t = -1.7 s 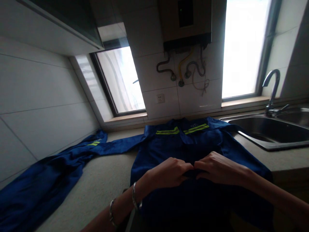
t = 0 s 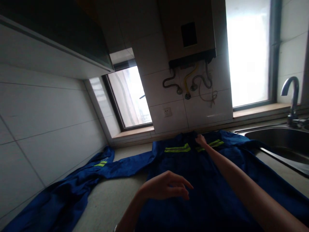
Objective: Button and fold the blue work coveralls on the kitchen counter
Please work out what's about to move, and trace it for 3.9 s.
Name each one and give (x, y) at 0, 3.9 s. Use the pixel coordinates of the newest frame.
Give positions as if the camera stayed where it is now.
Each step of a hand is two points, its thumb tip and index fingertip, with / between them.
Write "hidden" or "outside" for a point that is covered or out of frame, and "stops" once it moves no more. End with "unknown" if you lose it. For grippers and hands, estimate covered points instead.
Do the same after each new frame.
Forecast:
blue work coverall jacket with reflective stripes: (198, 177) (180, 175)
left hand: (188, 193)/(194, 191) (158, 194)/(162, 176)
right hand: (196, 139)/(196, 139) (202, 154)/(204, 148)

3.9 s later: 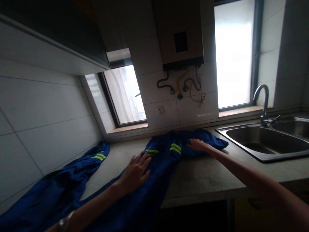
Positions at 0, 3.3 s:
blue work coverall jacket with reflective stripes: (167, 161) (195, 158)
left hand: (147, 173)/(152, 161) (133, 156)/(138, 154)
right hand: (187, 146)/(189, 141) (241, 141)/(242, 152)

